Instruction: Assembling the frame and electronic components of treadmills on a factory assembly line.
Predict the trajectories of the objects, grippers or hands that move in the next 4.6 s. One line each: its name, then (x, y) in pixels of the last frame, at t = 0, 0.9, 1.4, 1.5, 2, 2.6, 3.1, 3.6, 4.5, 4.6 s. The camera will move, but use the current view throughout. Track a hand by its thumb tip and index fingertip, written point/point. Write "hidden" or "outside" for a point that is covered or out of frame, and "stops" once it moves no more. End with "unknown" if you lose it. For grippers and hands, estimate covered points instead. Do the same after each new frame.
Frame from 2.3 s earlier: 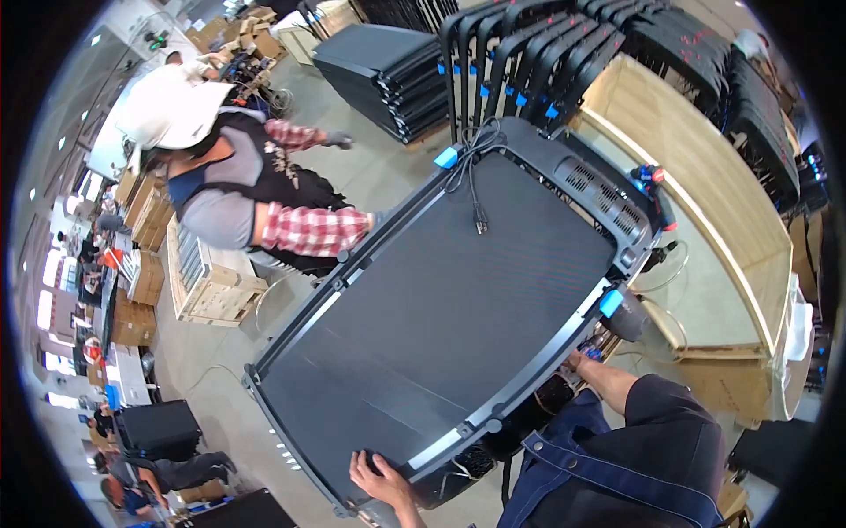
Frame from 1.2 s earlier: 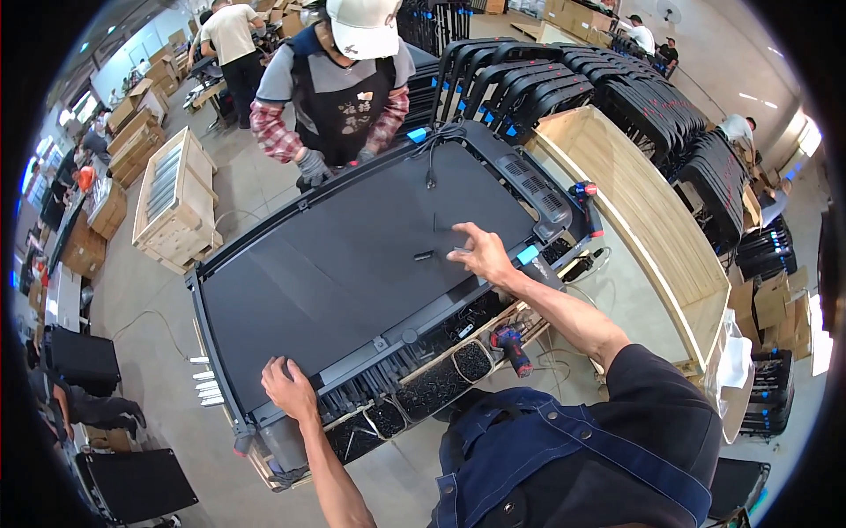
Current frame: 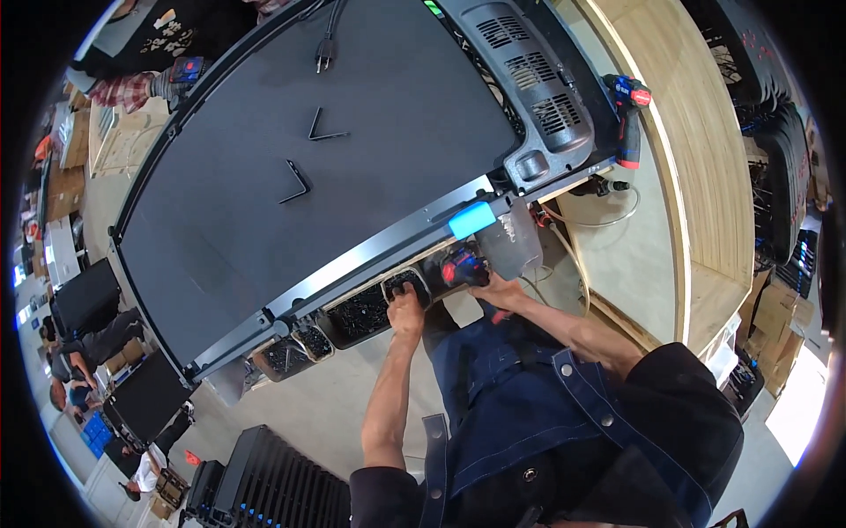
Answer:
blue and red cordless drill: (468, 272) (497, 292) (490, 277) (492, 273) (483, 285) (470, 231) (537, 220) (540, 230) (492, 185) (493, 185)
small black L-shaped bracket: (297, 183) (297, 183) (297, 183) (297, 183) (297, 183) (297, 183) (373, 225) hidden hidden hidden
left hand: (413, 299)/(408, 290) (397, 313)/(397, 302) (382, 311)/(385, 304) (382, 307)/(385, 301) (379, 291)/(379, 287) (286, 210)/(282, 208) (365, 218)/(359, 213) (401, 224)/(398, 222) (413, 203)/(413, 191) (414, 203)/(413, 191)
right hand: (472, 291)/(484, 263) (496, 340)/(487, 314) (494, 335)/(480, 302) (497, 328)/(487, 295) (504, 327)/(473, 286) (478, 296)/(474, 262) (543, 278)/(535, 243) (552, 289)/(541, 252) (536, 220)/(527, 204) (535, 221)/(525, 203)

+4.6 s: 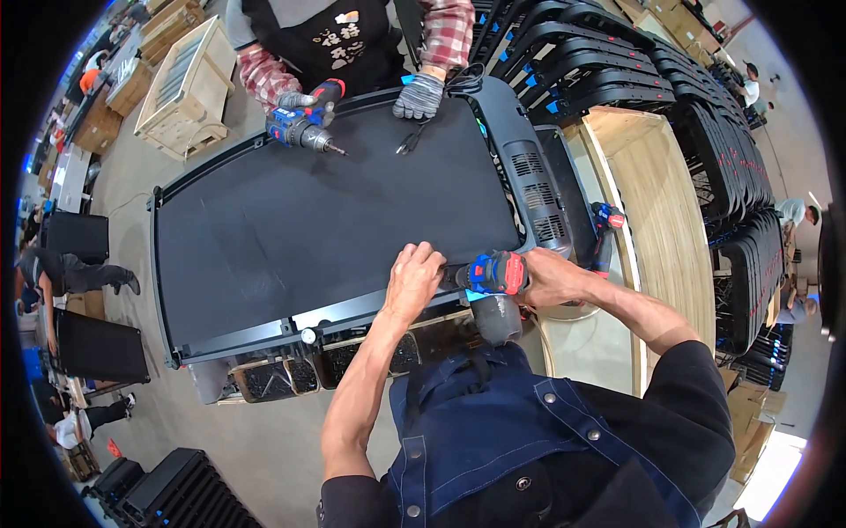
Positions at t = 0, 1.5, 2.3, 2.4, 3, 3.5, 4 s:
blue and red cordless drill: (493, 273) (508, 343) (482, 347) (485, 344) (508, 317) (484, 282) (476, 286)
left hand: (438, 271)/(441, 262) (402, 354)/(402, 353) (404, 349)/(409, 343) (405, 348)/(409, 342) (429, 316)/(441, 307) (458, 295)/(474, 299) (470, 317)/(488, 320)
right hand: (523, 294)/(518, 282) (529, 352)/(507, 327) (488, 371)/(483, 346) (490, 370)/(484, 344) (508, 350)/(505, 324) (515, 303)/(508, 280) (511, 295)/(500, 278)

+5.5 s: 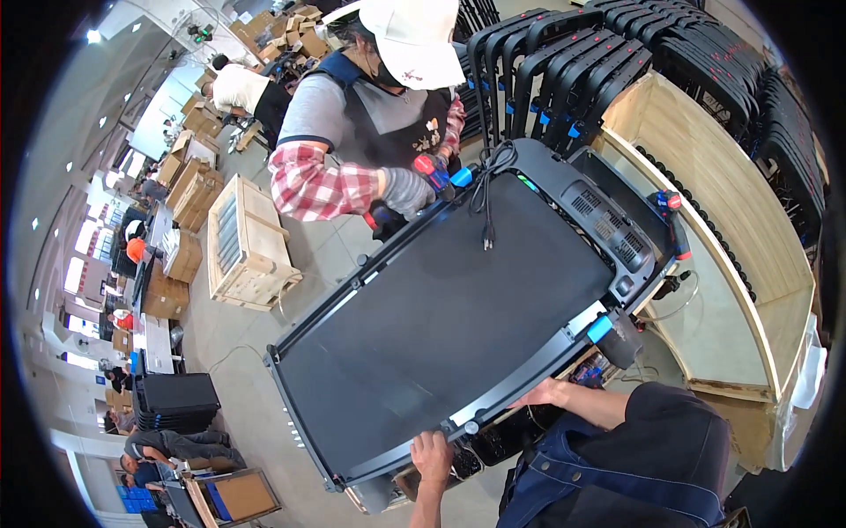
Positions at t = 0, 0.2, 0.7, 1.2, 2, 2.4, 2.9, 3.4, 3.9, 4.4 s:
black treadmill base with motor cover: (463, 314) (464, 311) (457, 322) (437, 472) outside outside (259, 511) (249, 526) (230, 513) (221, 505)
left hand: (450, 441)/(440, 436) (454, 442)/(440, 437) (447, 445)/(435, 442) outside unknown
right hand: (517, 367)/(502, 377) (509, 354)/(492, 358) (513, 346)/(502, 349) (424, 412)/(418, 424) (339, 516)/(343, 521) (290, 515)/(294, 519) (244, 484)/(247, 485) (218, 475)/(227, 489) (205, 476)/(212, 482) (215, 475)/(221, 476)

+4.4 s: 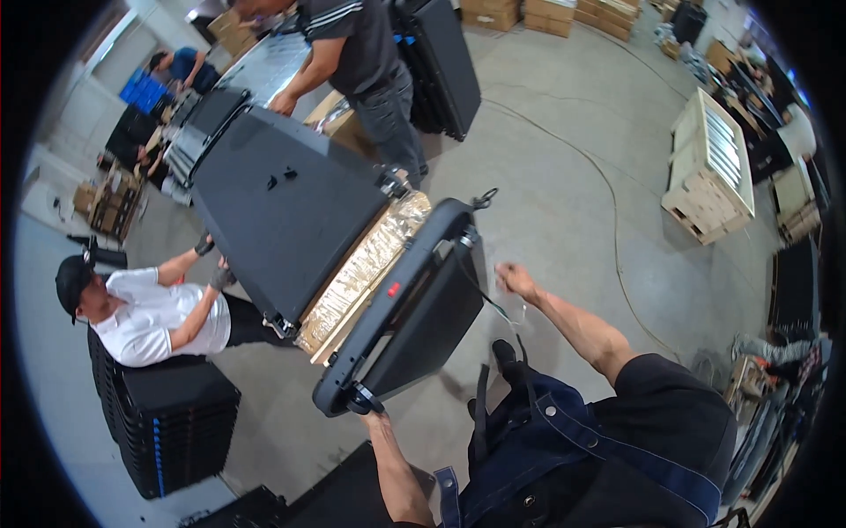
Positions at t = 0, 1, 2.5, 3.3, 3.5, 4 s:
black treadmill base with motor cover: (410, 310) (530, 387) stops
long black metal bar: hidden hidden (747, 464) (742, 491) (732, 512) hidden
left hand: (348, 392)/(352, 384) (590, 459)/(582, 466) outside (670, 527)/(665, 527) (707, 510)/(703, 512) (739, 501)/(739, 494)
right hand: (496, 265)/(496, 276) outside (736, 472)/(740, 471) (734, 500)/(729, 500) outside unknown

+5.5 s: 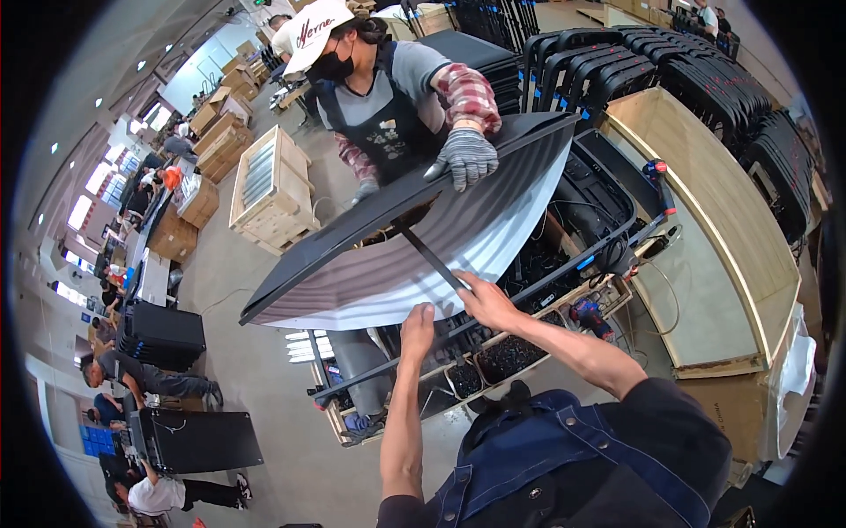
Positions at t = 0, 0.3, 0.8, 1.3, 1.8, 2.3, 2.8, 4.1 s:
long black metal bar: (432, 259) (423, 263) (431, 289) (434, 305) hidden hidden hidden hidden
dark treadmill deck with running belt: (416, 224) (420, 233) (421, 260) (431, 249) (440, 258) (439, 268) (452, 271) (438, 267)
black pneumatic screwdriver with air hose: hidden (641, 247) hidden hidden hidden hidden hidden (665, 257)
left hand: (428, 306)/(425, 303) (434, 320)/(438, 320) (337, 318)/(344, 303) (300, 316)/(310, 312) (351, 365)/(358, 365) (358, 380)/(370, 385) (358, 385)/(368, 371) (461, 451)/(464, 458)
right hand: (463, 293)/(457, 275) (437, 284)/(437, 267) (436, 297)/(437, 298) (454, 291)/(458, 278) (591, 201)/(587, 211) (595, 228)/(604, 226) (607, 253)/(600, 223) (652, 268)/(656, 265)

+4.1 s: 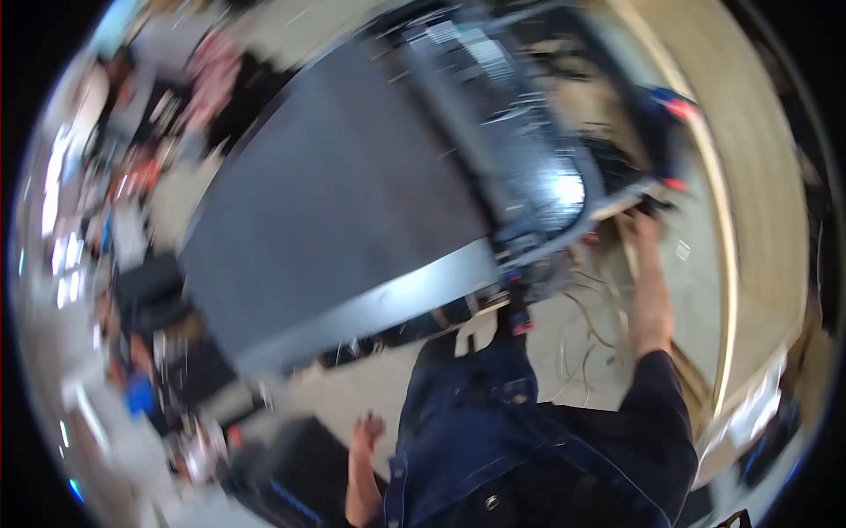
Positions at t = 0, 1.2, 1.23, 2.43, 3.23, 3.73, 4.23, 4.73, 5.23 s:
black pneumatic screwdriver with air hose: (648, 206) (549, 446) (528, 450) (307, 413) (226, 404) (230, 382) (250, 393) stops
silver L-shaped socket wrench: (337, 355) (337, 355) (337, 355) (337, 355) (337, 355) (337, 355) (337, 355) (341, 360) (356, 428)
left hand: (366, 413)/(374, 413) (339, 342)/(333, 340) (338, 343)/(332, 341) (318, 414)/(312, 413) (287, 359)/(303, 346) (288, 355)/(299, 344) (335, 356)/(331, 351) (334, 368)/(326, 356) (331, 401)/(344, 396)
right hand: (627, 209)/(634, 201) (559, 464)/(556, 443) (533, 464)/(530, 441) (314, 385)/(313, 355) (256, 392)/(237, 381) (259, 376)/(237, 361) (345, 378)/(348, 367) (387, 346)/(384, 340) (331, 382)/(337, 377)

